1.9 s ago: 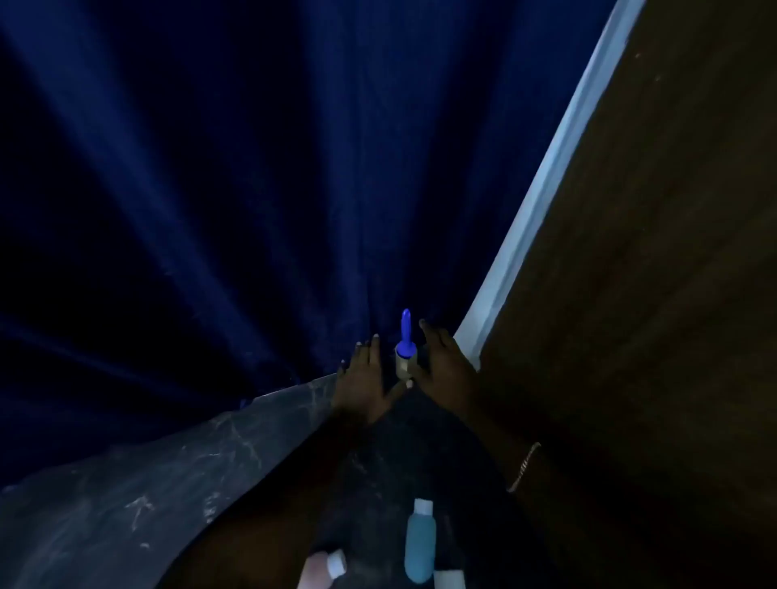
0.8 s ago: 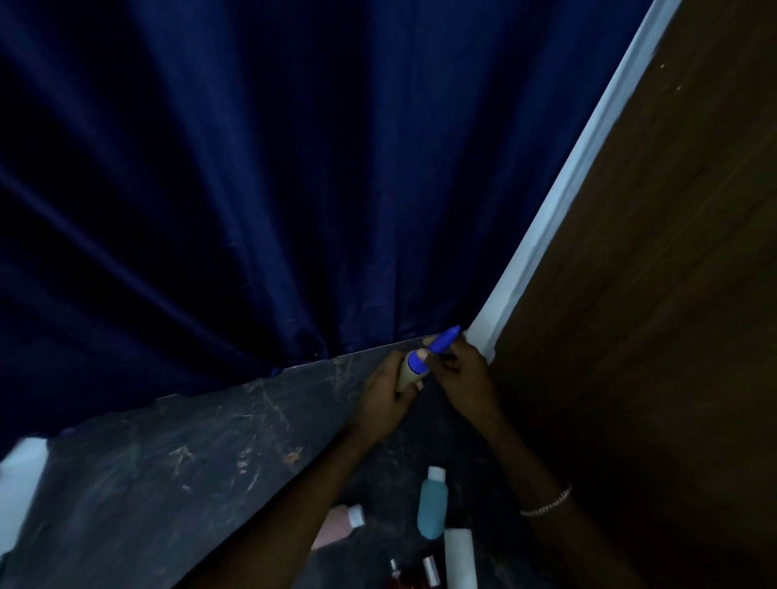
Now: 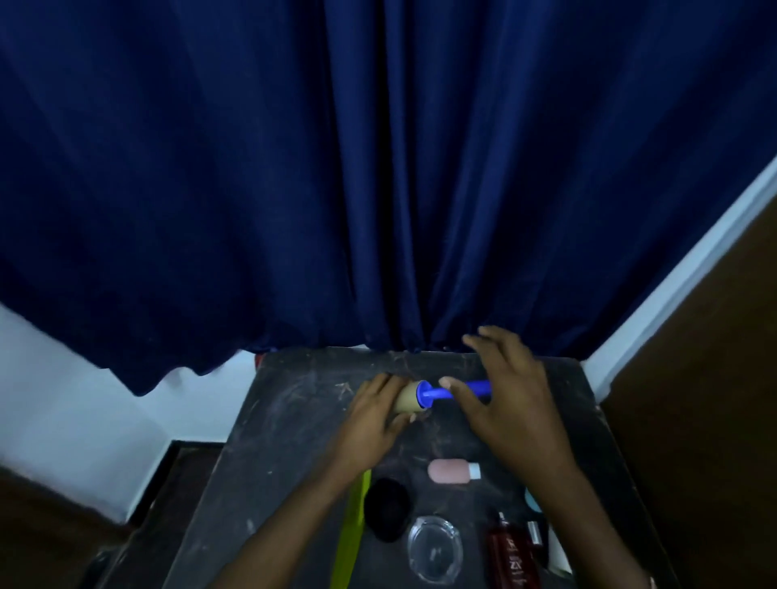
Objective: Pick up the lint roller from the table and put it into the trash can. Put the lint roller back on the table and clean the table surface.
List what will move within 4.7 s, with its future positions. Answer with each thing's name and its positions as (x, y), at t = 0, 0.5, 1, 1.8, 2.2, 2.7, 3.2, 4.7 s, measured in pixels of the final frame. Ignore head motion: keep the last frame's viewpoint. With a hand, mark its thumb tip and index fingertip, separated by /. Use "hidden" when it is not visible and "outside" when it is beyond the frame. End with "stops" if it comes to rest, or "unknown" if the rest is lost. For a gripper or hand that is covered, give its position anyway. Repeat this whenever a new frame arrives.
blue lint roller handle: (447, 392) (351, 428) (202, 490) outside outside outside outside outside
tan used lint roll: (406, 398) (311, 423) (106, 498) outside outside outside outside hidden
left hand: (413, 415)/(415, 387) (306, 443)/(311, 403) (100, 526)/(104, 483) outside outside outside outside outside
right hand: (446, 381)/(465, 336) (321, 449)/(331, 416) (194, 518)/(223, 483) outside outside outside outside outside

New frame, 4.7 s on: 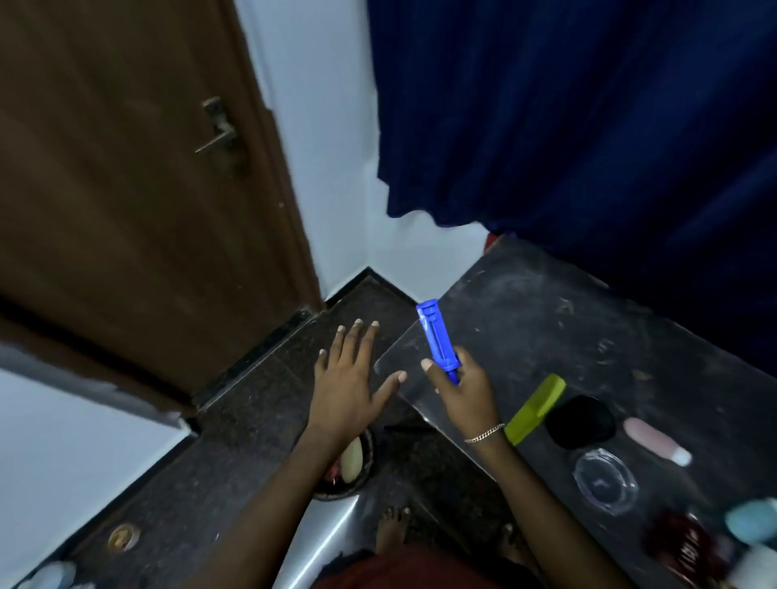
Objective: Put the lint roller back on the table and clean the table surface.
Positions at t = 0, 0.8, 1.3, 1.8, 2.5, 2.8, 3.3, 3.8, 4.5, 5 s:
blue lint roller handle: (443, 350) (745, 402) outside outside outside outside outside outside outside outside
white lint roll: (755, 568) (755, 568) (755, 568) outside outside outside (769, 455) (755, 465) (768, 419) outside
left hand: (402, 369)/(371, 323) (690, 402)/(672, 340) outside outside outside outside (763, 478)/outside (735, 467)/(775, 455) (749, 432)/outside (772, 404)/outside
right hand: (426, 361)/(438, 367) (722, 402)/(730, 405) outside outside outside outside outside (748, 489)/outside outside/(771, 485) outside

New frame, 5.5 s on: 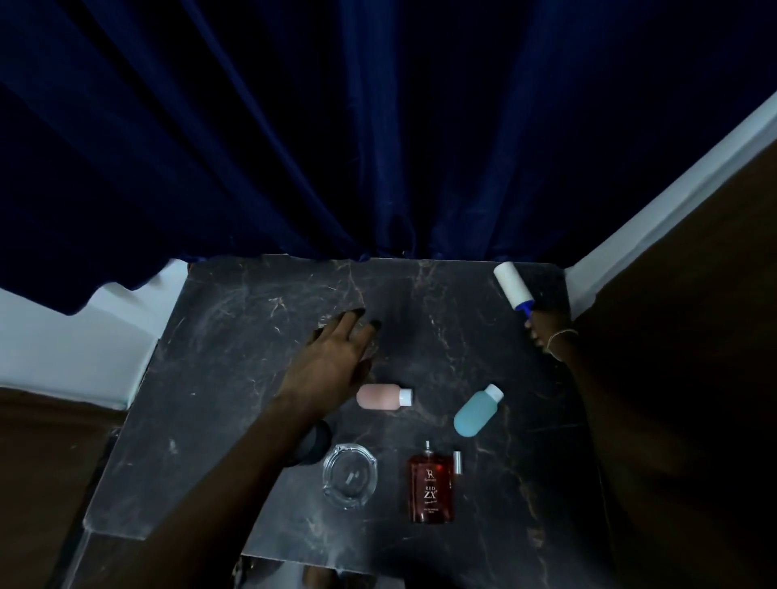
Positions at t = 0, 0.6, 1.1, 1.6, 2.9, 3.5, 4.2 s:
blue lint roller handle: (528, 311) (452, 351) (461, 335) (470, 320) (461, 320) (443, 335) (445, 330)
white lint roll: (512, 284) (429, 333) (440, 319) (450, 304) (442, 305) (422, 320) (424, 315)
left hand: (371, 359)/(375, 317) (372, 356)/(375, 315) (375, 364)/(374, 326) (364, 368)/(363, 327) (376, 374)/(360, 320) (373, 375)/(357, 321) (358, 388)/(341, 335)
right hand: (531, 321)/(528, 328) (455, 356)/(457, 355) unknown

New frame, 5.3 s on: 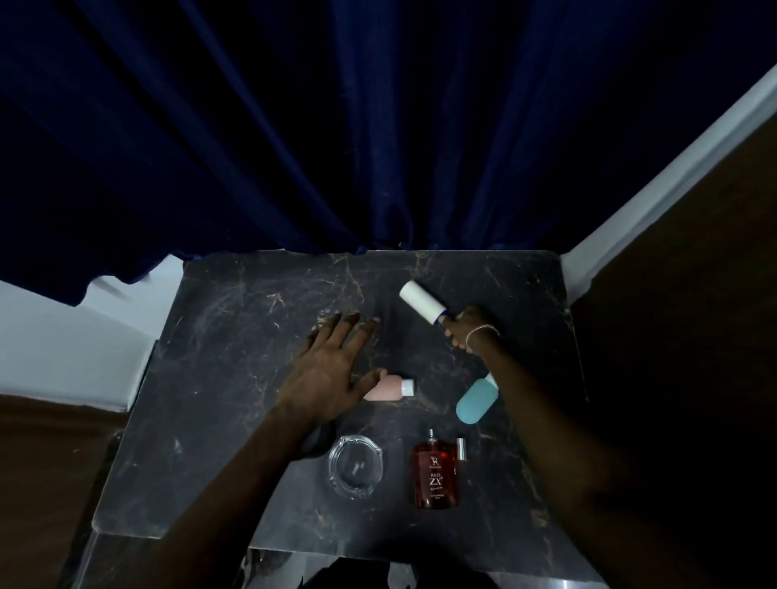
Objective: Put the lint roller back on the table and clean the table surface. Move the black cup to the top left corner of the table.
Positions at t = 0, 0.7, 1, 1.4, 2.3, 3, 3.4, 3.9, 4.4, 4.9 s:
blue lint roller handle: (443, 319) (434, 307) (487, 248) (519, 231) (512, 239) stops
white lint roll: (422, 302) (418, 305) (470, 274) (503, 255) (501, 262) stops
black cup: (317, 440) (317, 440) (317, 440) (317, 440) (317, 440) (317, 440) (317, 440) (304, 431) (275, 420) (199, 374)
left hand: (382, 369)/(370, 317) (407, 319)/(418, 291) (473, 289)/(473, 265) (509, 269)/(506, 250) (488, 274)/(474, 230) (363, 351)/(342, 289) (295, 429)/(260, 367) (300, 466)/(274, 398) (260, 453)/(257, 398) (192, 406)/(180, 356)
right hand: (443, 320)/(448, 335) (440, 308)/(446, 306) (489, 250)/(490, 232) (519, 230)/(522, 219) (516, 240)/(534, 206) (413, 315)/(433, 256) (341, 388)/(347, 331) (317, 457)/(325, 398) (276, 449)/(285, 400) (197, 406)/(210, 354)

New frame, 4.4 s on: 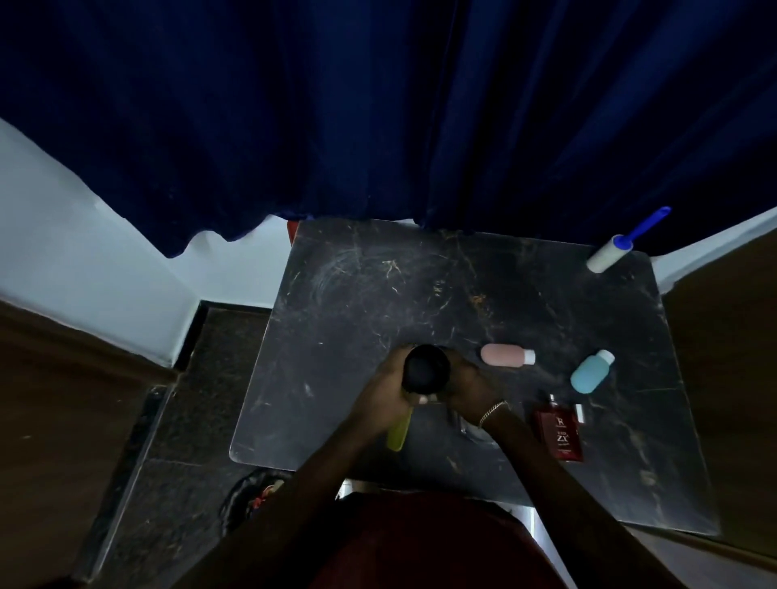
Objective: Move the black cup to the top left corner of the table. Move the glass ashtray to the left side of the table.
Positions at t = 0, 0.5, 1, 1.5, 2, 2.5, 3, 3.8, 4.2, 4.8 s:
black cup: (426, 370) (357, 322) (321, 259) (324, 229) stops
glass ashtray: (474, 429) (474, 429) (474, 429) (474, 429) (474, 429) (474, 429) (474, 429) (488, 418) (480, 417) (451, 383)
left hand: (422, 397)/(417, 348) (358, 349)/(343, 303) (319, 280)/(307, 240) (321, 249)/(306, 210) (323, 239)/(303, 210) (322, 255)/(296, 223) (407, 332)/(393, 289) (497, 423)/(474, 381) (474, 429)/(463, 422) (439, 392)/(434, 388)
right hand: (434, 395)/(435, 353) (360, 349)/(367, 304) (327, 281)/(330, 250) (327, 246)/(331, 222) (324, 244)/(332, 219) (332, 270)/(350, 221) (415, 344)/(435, 289) (517, 424)/(521, 390) (504, 424)/(509, 409) (478, 386)/(472, 378)

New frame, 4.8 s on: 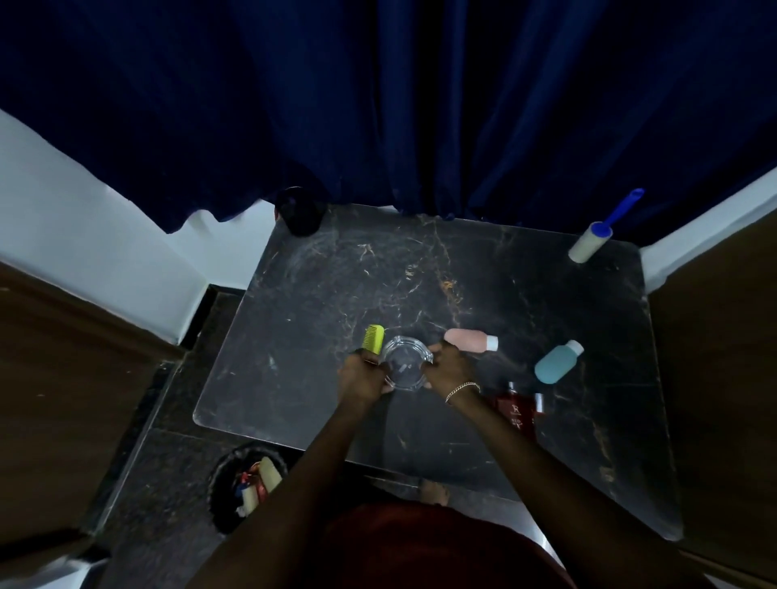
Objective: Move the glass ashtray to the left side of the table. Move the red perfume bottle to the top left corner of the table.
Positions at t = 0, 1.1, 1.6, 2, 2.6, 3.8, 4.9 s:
glass ashtray: (406, 363) (294, 274) (290, 268) stops
left hand: (388, 370)/(381, 365) (271, 277)/(272, 277) (265, 271)/(267, 270) (270, 271)/(269, 273) (269, 266)/(266, 274) (403, 368)/(406, 325) (541, 427)/(504, 393)
right hand: (427, 366)/(423, 359) (305, 268)/(307, 263) (300, 265)/(299, 262) (299, 264)/(300, 260) (295, 263)/(304, 256) (412, 369)/(448, 338) (530, 404)/(547, 392)

